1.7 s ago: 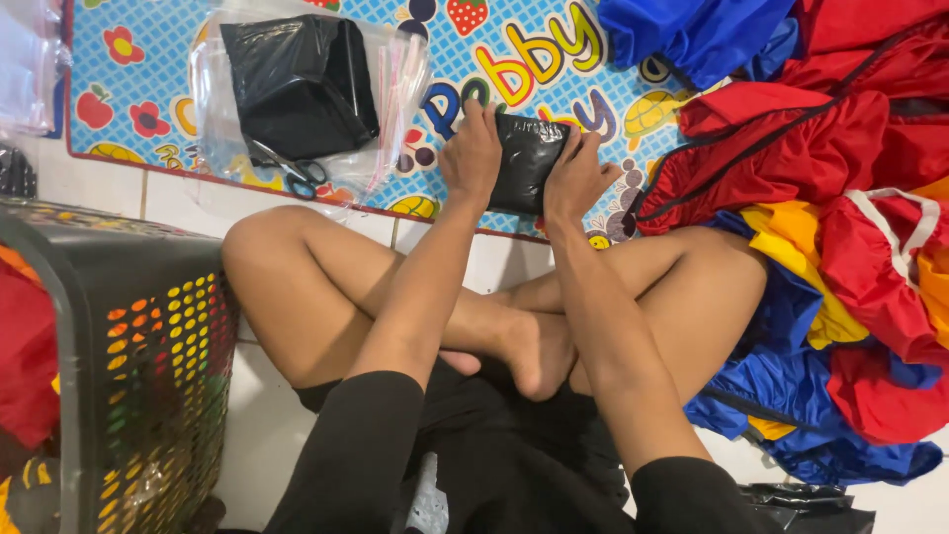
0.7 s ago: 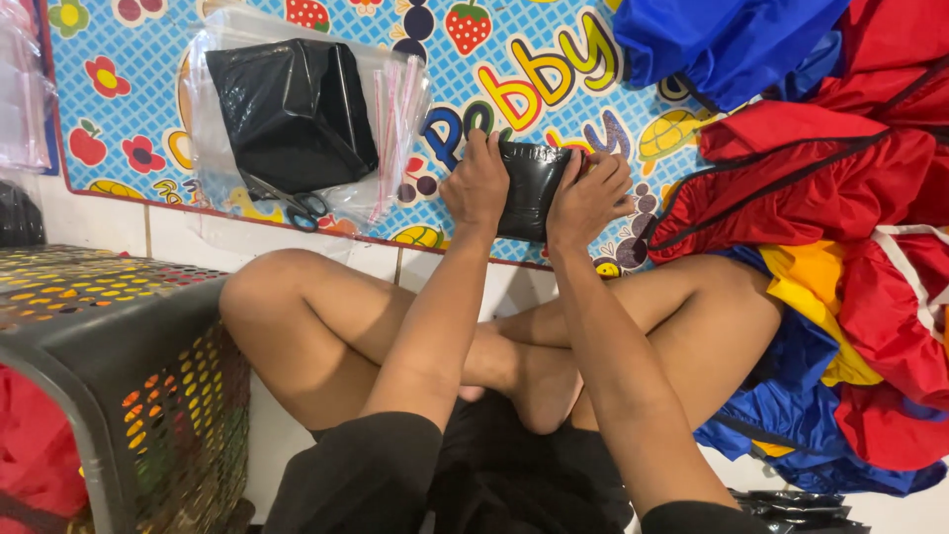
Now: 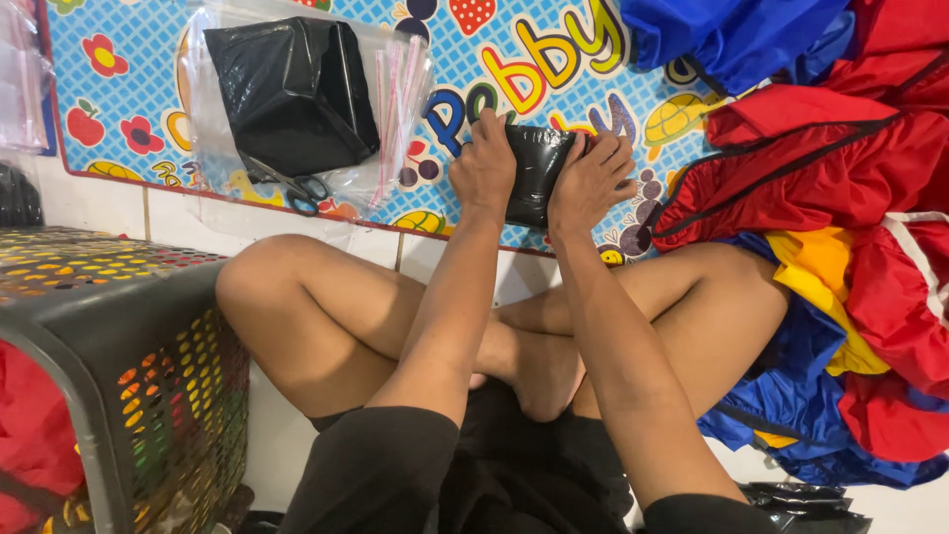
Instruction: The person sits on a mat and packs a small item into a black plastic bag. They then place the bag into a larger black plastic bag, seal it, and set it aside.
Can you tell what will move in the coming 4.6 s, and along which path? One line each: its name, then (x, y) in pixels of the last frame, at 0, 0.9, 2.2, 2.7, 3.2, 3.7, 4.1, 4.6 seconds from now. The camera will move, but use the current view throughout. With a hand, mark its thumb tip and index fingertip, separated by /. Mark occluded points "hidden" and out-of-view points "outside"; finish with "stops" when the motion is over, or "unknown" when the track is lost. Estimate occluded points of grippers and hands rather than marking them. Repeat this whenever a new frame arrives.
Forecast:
left hand: (504, 118)/(486, 115) (502, 117)/(485, 114) (553, 167)/(551, 129) (555, 160)/(560, 116) (556, 158)/(557, 114) (555, 159)/(558, 115) (555, 160)/(554, 116) (536, 142)/(540, 109)
right hand: (583, 134)/(599, 147) (584, 133)/(586, 148) (579, 145)/(592, 148) (589, 138)/(591, 141) (630, 134)/(618, 139) (629, 131)/(617, 139) (594, 139)/(586, 148) (586, 161)/(569, 157)

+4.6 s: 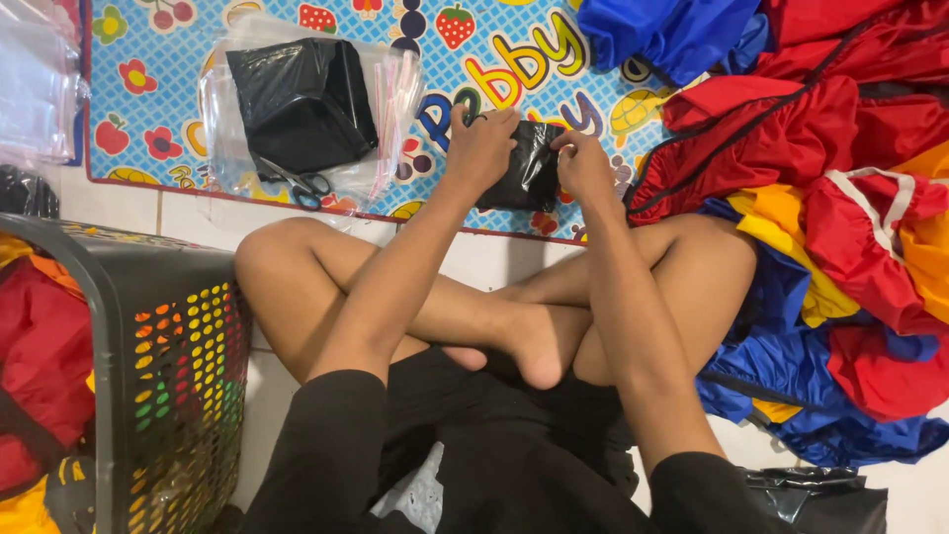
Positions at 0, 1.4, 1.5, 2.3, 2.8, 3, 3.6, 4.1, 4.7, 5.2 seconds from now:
small black plastic package: (520, 165) (561, 144) (555, 146) (553, 117) (550, 119) (576, 180) (603, 204) (840, 398) outside outside
left hand: (519, 139)/(520, 111) (533, 114)/(526, 97) (536, 122)/(534, 106) (492, 97)/(524, 95) (496, 93)/(533, 96) (533, 129)/(556, 143) (571, 152)/(582, 177) (769, 367)/(764, 356) outside outside
right hand: (564, 150)/(549, 148) (587, 129)/(608, 102) (591, 124)/(602, 104) (623, 136)/(617, 139) (615, 146)/(608, 147) (664, 115)/(634, 120) (679, 150)/(644, 181) (859, 361)/(802, 378) outside outside

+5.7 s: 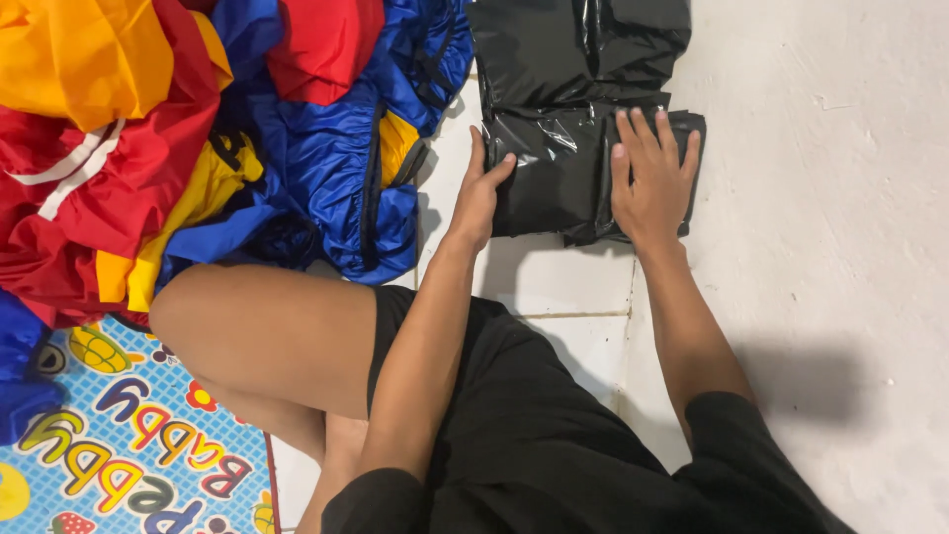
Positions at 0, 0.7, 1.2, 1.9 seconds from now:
small black plastic package: (652, 175) (641, 172) (624, 192) (531, 301)
left hand: (510, 151)/(474, 129) (504, 151)/(481, 136) (426, 170)/(436, 153) (117, 528)/(114, 510)
right hand: (619, 146)/(619, 112) (617, 144)/(616, 111) (625, 139)/(626, 110) (116, 219)/(124, 213)

